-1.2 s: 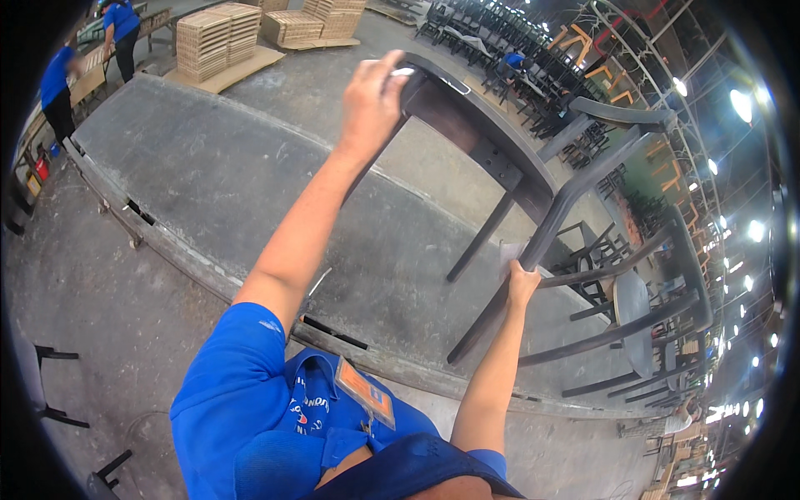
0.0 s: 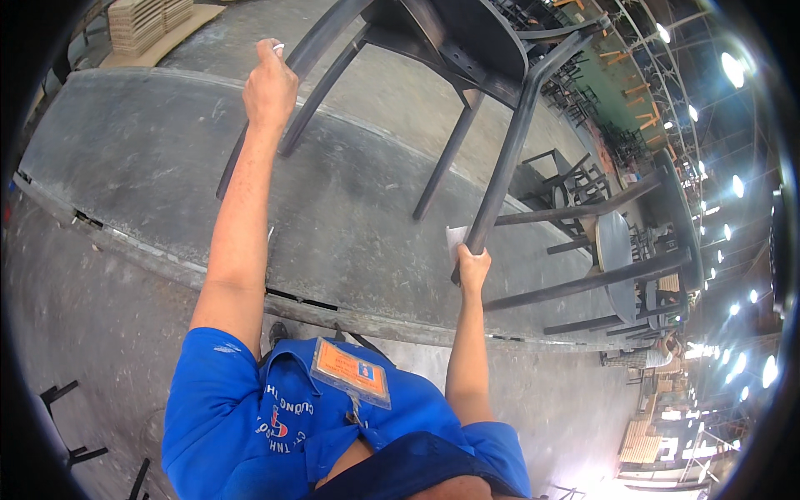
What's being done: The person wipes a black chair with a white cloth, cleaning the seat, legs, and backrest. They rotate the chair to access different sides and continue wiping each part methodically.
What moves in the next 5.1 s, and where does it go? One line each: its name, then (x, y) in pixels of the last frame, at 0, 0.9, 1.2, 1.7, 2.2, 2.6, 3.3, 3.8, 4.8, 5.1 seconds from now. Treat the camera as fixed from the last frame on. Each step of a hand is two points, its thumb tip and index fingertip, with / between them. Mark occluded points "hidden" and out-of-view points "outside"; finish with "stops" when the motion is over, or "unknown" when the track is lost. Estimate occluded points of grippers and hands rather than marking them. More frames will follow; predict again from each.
black wooden chair: (456, 50) (456, 55) (430, 62) (423, 61) (408, 63) (359, 64) (507, 113) (518, 82) (496, 97) (509, 120)
white cloth sheet: (456, 240) (429, 274) (397, 288) (367, 292) (382, 289) (391, 199) (505, 250) (517, 219) (493, 244) (483, 259)
small white chalk piece: (278, 49) (213, 105) (157, 147) (337, 225) (381, 255) (303, 294) (320, 225) (389, 221) (603, 36) outside
left hand: (281, 50)/(275, 46) (214, 109)/(210, 97) (162, 150)/(155, 143) (333, 227)/(341, 227) (377, 259)/(388, 262) (299, 301)/(312, 303) (314, 226)/(328, 230) (387, 223)/(380, 216) (592, 30)/(600, 23) (656, 7)/outside
right hand: (461, 246)/(464, 251) (427, 283)/(430, 289) (395, 301)/(398, 306) (374, 307)/(374, 303) (378, 318)/(379, 295) (390, 217)/(394, 210) (508, 262)/(510, 262) (524, 229)/(523, 232) (496, 261)/(499, 257) (485, 275)/(488, 269)

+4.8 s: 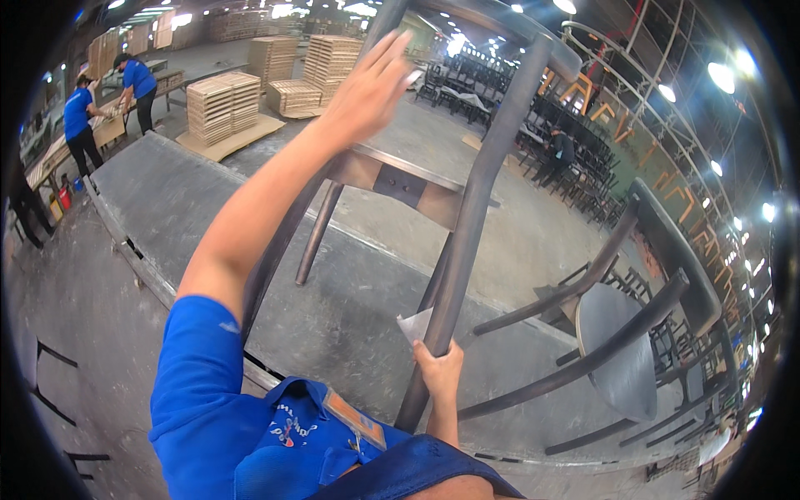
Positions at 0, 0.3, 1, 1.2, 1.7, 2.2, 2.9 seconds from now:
black wooden chair: (400, 181) (424, 202) (395, 189) (397, 185) (386, 193) (370, 192) (365, 191)
white cloth sheet: (415, 326) (409, 344) (411, 336) (413, 331) (480, 316) (513, 5) outside
small white chalk piece: (414, 76) (476, 6) (420, 33) (404, 41) (302, 240) (302, 258) (301, 273)
left hand: (397, 78)/(403, 68) (480, 13)/outside (427, 13)/outside (399, 42)/(395, 31) (301, 239)/(298, 231) (298, 263)/(292, 255) (293, 278)/(291, 269)
right hand: (416, 343)/(425, 343) (409, 360)/(418, 357) (412, 352)/(421, 353) (414, 347)/(423, 348) (457, 340)/(479, 330) (510, 29)/(508, 9) outside

